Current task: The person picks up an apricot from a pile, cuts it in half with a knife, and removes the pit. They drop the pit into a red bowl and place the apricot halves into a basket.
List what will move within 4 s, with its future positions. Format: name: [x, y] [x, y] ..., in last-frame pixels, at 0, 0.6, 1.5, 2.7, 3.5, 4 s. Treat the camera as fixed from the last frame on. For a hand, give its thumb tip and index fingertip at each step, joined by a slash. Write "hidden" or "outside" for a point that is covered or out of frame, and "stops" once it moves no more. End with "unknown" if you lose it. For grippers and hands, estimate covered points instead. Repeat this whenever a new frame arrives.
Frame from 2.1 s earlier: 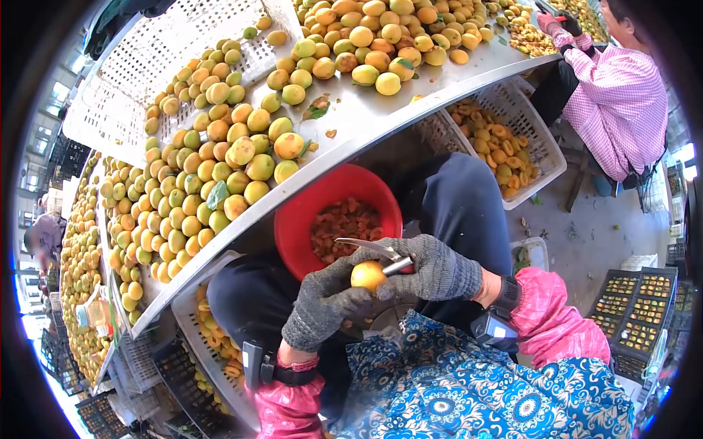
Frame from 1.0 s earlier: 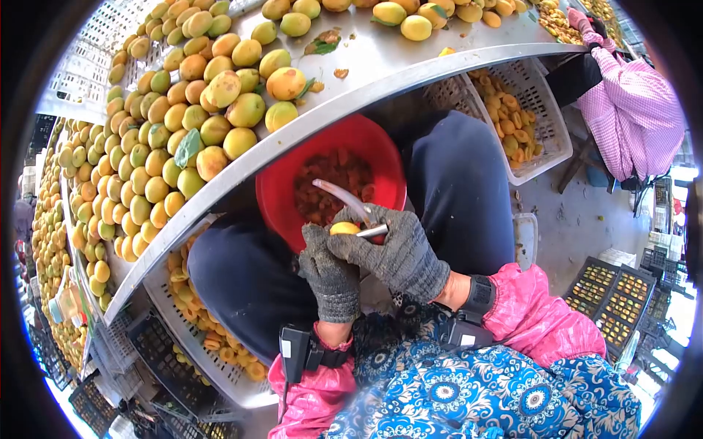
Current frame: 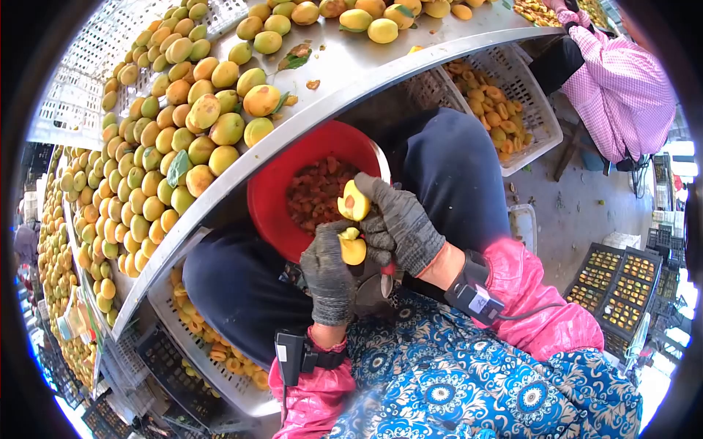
curved knife with red handle: [388, 214] [397, 206] [412, 201] [365, 246] [422, 170] [389, 193]
yellow apricot: [353, 204] [364, 219] [381, 223] [336, 275] [357, 277] [360, 270]
left hand: [328, 228]/[345, 228] [324, 279]/[340, 253] [385, 267]/[355, 238] [243, 321]/[247, 293] [315, 244]/[350, 242] [354, 247]/[355, 227]
right hand: [356, 195]/[357, 213] [385, 192]/[369, 234] [379, 237]/[365, 222] [339, 283]/[336, 273] [358, 168]/[338, 183] [317, 245]/[310, 228]

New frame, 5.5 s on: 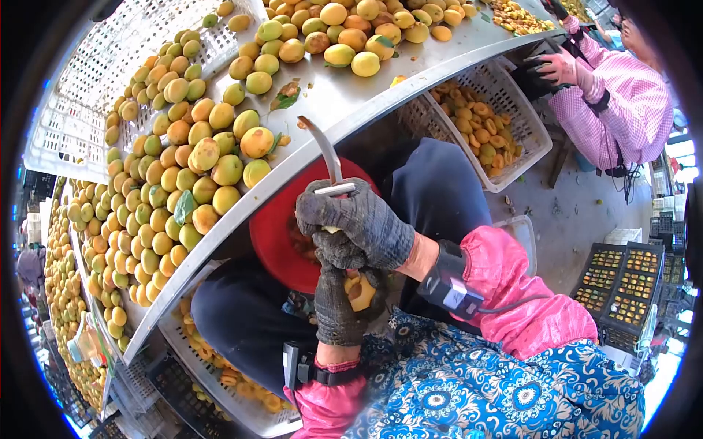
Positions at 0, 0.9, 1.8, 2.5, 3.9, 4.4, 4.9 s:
curved knife with red handle: [337, 184] [375, 189] [360, 210] [344, 220] [352, 179] [348, 179] [356, 185]
yellow apricot: [359, 291] [347, 277] [356, 277] hidden [355, 287] [349, 280] [344, 273]
left hand: [354, 267]/[341, 251] [342, 262]/[341, 253] [342, 257]/[344, 243] [354, 263]/[346, 252] [366, 267]/[353, 248] [346, 255]/[333, 237] [331, 249]/[330, 242]
right hand: [306, 198]/[308, 216] [320, 198]/[319, 203] [310, 220]/[311, 217] [316, 243]/[311, 230] [334, 188]/[333, 211] [344, 189]/[329, 184] [324, 181]/[325, 205]

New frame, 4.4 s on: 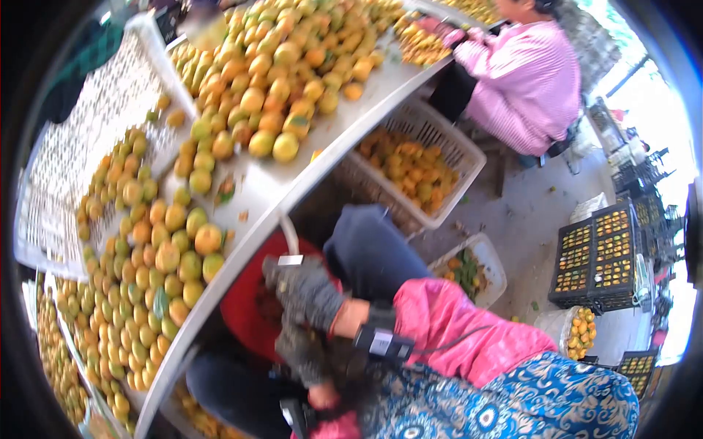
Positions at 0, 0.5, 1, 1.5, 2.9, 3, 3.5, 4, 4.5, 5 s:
curved knife with red handle: [293, 255] [291, 265] [279, 271] [263, 302] [278, 284] [282, 270] [301, 237] [291, 306] [322, 337] [320, 331]
yellow apricot: [310, 343] [305, 338] [309, 347] [264, 340] hidden hidden hidden hidden hidden hidden
yellow-orange apricot: [209, 238] [209, 238] [209, 238] [209, 238] [211, 236] [214, 235] [231, 252] [260, 314] [275, 332] [288, 327]
left hand: [306, 323]/[289, 310] [289, 321]/[287, 314] [295, 326]/[300, 310] [232, 341]/[256, 320] [215, 237]/[201, 223] [220, 236]/[206, 224] [245, 257]/[222, 221] [271, 334]/[273, 313] [258, 354]/[275, 323] [285, 344]/[285, 320]
right hand: [292, 264]/[278, 263] [264, 267]/[270, 287] [257, 273]/[264, 297] [253, 333]/[256, 324] [284, 302]/[284, 285] [286, 290]/[285, 275] [288, 260]/[282, 253] [286, 335]/[264, 297] [313, 371]/[293, 328] [312, 361]/[288, 322]

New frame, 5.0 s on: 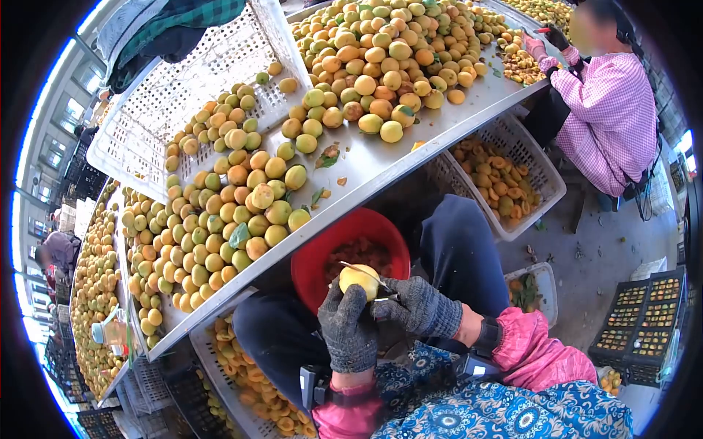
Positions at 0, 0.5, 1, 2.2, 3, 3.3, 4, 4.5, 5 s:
curved knife with red handle: [389, 289] [389, 305] [381, 298] [380, 314] [384, 270] [364, 284] [326, 300] [261, 291] [309, 274]
yellow-orange apricot: [359, 282] [360, 305] [357, 285] [365, 313] [346, 301] [322, 316] [310, 341] [321, 349] [358, 335]
left hand: [356, 290]/[360, 273] [372, 321]/[355, 288] [369, 298]/[359, 284] [350, 303]/[362, 299] [313, 291]/[347, 275] [299, 307]/[333, 298] [328, 328]/[327, 320] [287, 324]/[327, 318] [344, 312]/[359, 306]
right hand: [373, 313]/[362, 275] [387, 329]/[388, 308] [377, 312]/[375, 284] [368, 338]/[356, 299] [378, 254]/[369, 281] [356, 271]/[348, 295] [314, 324]/[310, 296] [236, 298]/[247, 302] [285, 291]/[289, 293]

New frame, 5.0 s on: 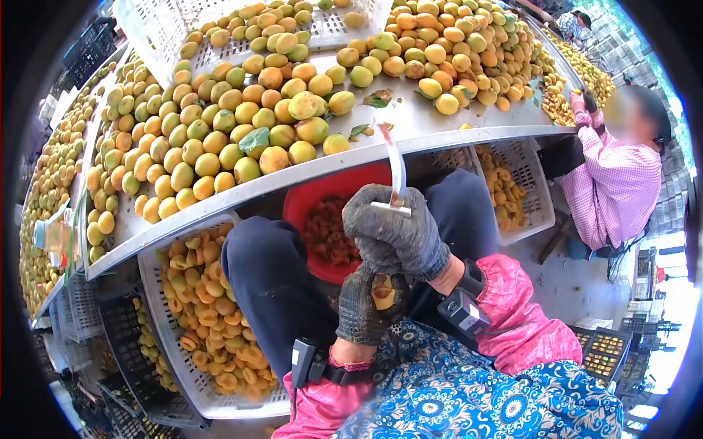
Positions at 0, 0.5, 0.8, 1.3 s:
curved knife with red handle: [397, 200] [418, 194] [426, 184] [428, 178]
yellow-orange apricot: [382, 292] [392, 292] [400, 289] [398, 276]
left hand: [370, 262]/[386, 260] [406, 281]/[405, 264] [414, 274]/[400, 252] [404, 253]/[397, 247]
right hand: [359, 212]/[349, 217] [384, 219]/[372, 216] [406, 180]/[399, 200] [405, 178]/[396, 193]

